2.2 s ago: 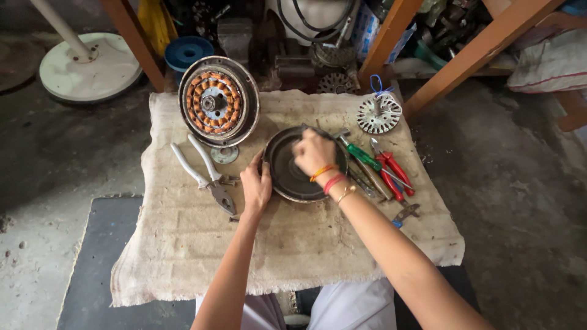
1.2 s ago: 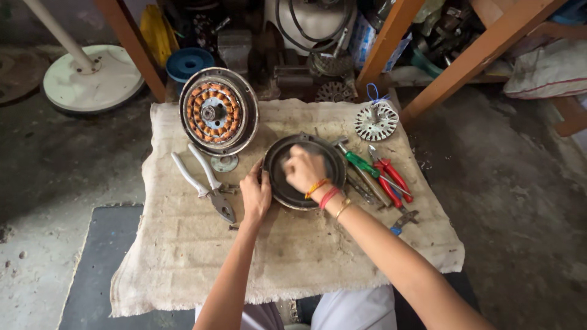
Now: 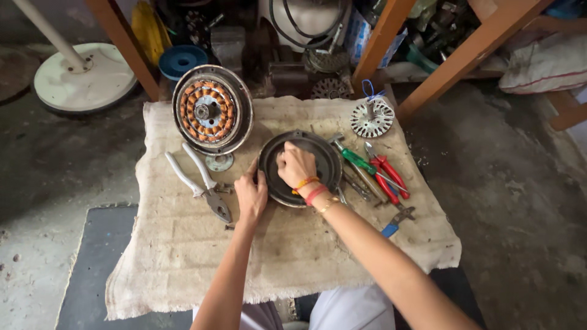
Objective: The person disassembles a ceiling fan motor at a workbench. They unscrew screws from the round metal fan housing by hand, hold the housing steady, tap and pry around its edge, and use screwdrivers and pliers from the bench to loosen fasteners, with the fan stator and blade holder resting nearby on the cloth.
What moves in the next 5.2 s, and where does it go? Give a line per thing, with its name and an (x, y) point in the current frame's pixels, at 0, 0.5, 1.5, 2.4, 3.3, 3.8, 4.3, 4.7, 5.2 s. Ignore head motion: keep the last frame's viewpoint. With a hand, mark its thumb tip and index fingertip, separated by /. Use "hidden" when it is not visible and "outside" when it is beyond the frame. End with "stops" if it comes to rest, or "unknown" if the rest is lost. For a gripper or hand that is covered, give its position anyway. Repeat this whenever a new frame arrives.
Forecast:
left hand: (259, 171)/(257, 157) (261, 174)/(257, 164) (260, 169)/(256, 167) (259, 166)/(256, 173) stops
right hand: (278, 156)/(285, 161) (290, 151)/(295, 152) (285, 160)/(289, 165) (288, 160)/(291, 163) (282, 161)/(287, 164) stops

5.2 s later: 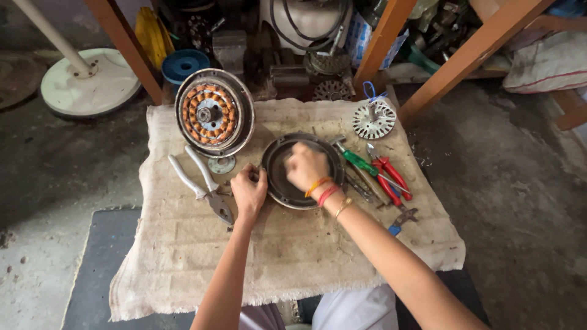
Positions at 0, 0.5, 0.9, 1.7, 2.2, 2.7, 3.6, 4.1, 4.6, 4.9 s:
left hand: (261, 168)/(258, 175) (260, 168)/(257, 175) (259, 164)/(254, 160) stops

